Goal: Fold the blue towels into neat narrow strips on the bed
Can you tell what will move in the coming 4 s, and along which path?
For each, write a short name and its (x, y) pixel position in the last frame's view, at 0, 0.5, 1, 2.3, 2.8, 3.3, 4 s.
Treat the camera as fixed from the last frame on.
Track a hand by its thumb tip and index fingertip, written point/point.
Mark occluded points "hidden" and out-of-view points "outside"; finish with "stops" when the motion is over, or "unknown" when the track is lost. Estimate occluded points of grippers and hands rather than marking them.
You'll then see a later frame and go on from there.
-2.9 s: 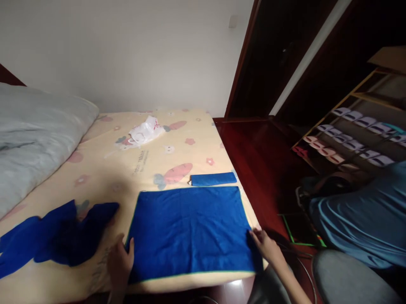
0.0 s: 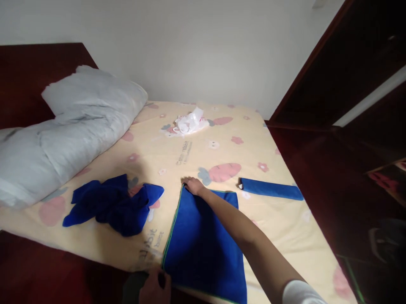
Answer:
blue towel with green trim: (204, 241) (207, 249) outside (242, 239) (249, 257) (248, 254) (245, 240)
right hand: (185, 187)/(182, 185) (225, 176)/(221, 177) unknown

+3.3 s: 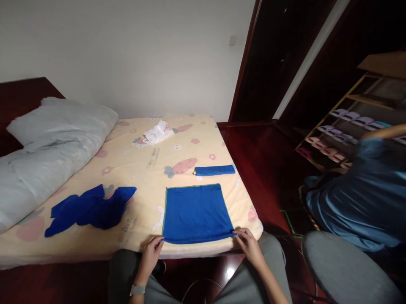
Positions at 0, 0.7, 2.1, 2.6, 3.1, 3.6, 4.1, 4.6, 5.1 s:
blue towel with green trim: (196, 215) (196, 208) (196, 208) (195, 206) (196, 202) (195, 201) (194, 201) (194, 198) (194, 196)
left hand: (164, 241)/(165, 238) (163, 222)/(164, 221) (166, 230)/(169, 222) (164, 225)/(165, 221) (163, 213)/(165, 211) (191, 225)/(196, 214) (175, 222)/(176, 209) (163, 212)/(165, 209) (166, 200)/(167, 195)
right hand: (236, 235)/(232, 233) (232, 217)/(231, 217) (232, 224)/(226, 216) (231, 219)/(228, 216) (229, 207)/(226, 206) (212, 219)/(207, 209) (222, 217)/(217, 205) (225, 204)/(222, 202) (223, 196)/(223, 198)

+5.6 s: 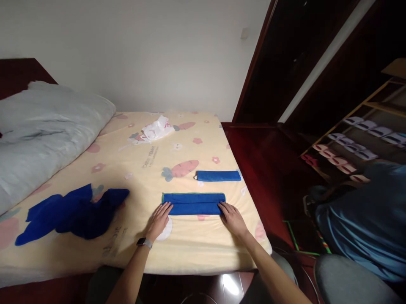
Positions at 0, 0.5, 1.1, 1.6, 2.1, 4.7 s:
blue towel with green trim: (193, 203) (194, 202) (193, 195) (194, 195) (195, 194) (223, 186)
left hand: (167, 216)/(174, 205) (162, 204)/(164, 203) (179, 199)/(182, 190) (168, 201)/(171, 191) (165, 194)/(165, 193) (126, 207)/(126, 204)
right hand: (224, 214)/(217, 205) (227, 206)/(224, 201) (211, 197)/(208, 188) (224, 200)/(218, 189) (228, 193)/(229, 196) (270, 263)/(265, 259)

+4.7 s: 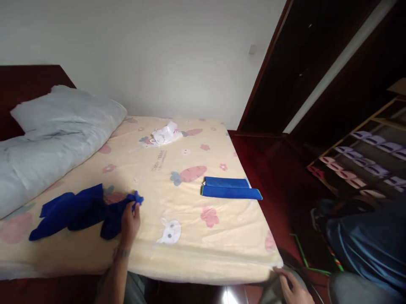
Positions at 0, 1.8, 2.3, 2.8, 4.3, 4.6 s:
plain royal blue towel: (115, 217) outside outside (203, 240) (194, 232) (194, 230)
left hand: (139, 207)/(138, 205) (116, 264)/(120, 256) (55, 285)/(61, 279) (142, 200)/(140, 200) (237, 275)/(243, 259) (279, 282)/(273, 266)
right hand: (282, 275)/(277, 271) outside unknown

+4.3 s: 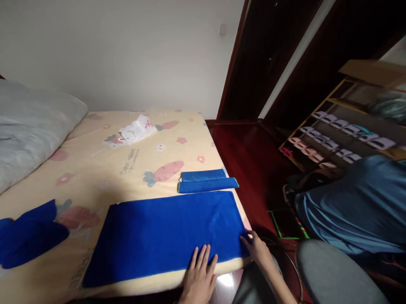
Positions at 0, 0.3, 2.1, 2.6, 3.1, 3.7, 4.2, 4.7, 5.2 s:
plain royal blue towel: (171, 236) (168, 236) (142, 246) (117, 254) (164, 290) (183, 231) (182, 232) (184, 242) (183, 234)
left hand: (216, 273)/(220, 255) (254, 269)/(250, 254) (87, 287)/(89, 290) unknown
right hand: (243, 234)/(245, 231) (249, 235)/(249, 238) (115, 208)/(110, 211) (142, 194)/(139, 194) (238, 241)/(242, 240) (206, 188)/(203, 187) (213, 255)/(214, 247) (220, 274)/(216, 262) (224, 266)/(220, 261)

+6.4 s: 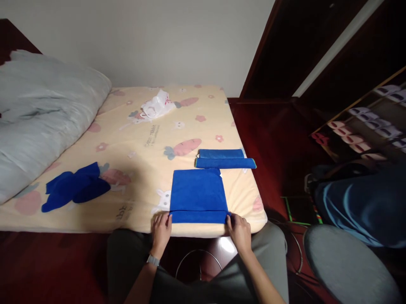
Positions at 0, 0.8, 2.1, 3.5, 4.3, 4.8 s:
left hand: (170, 216)/(171, 214) (187, 229)/(186, 212) (167, 217)/(173, 210) (170, 207)/(170, 199) (180, 215)/(185, 203) (176, 213)/(180, 200)
right hand: (229, 216)/(230, 216) (209, 227)/(210, 211) (229, 216)/(226, 210) (229, 207)/(224, 203) (216, 212)/(211, 200) (223, 212)/(217, 198)

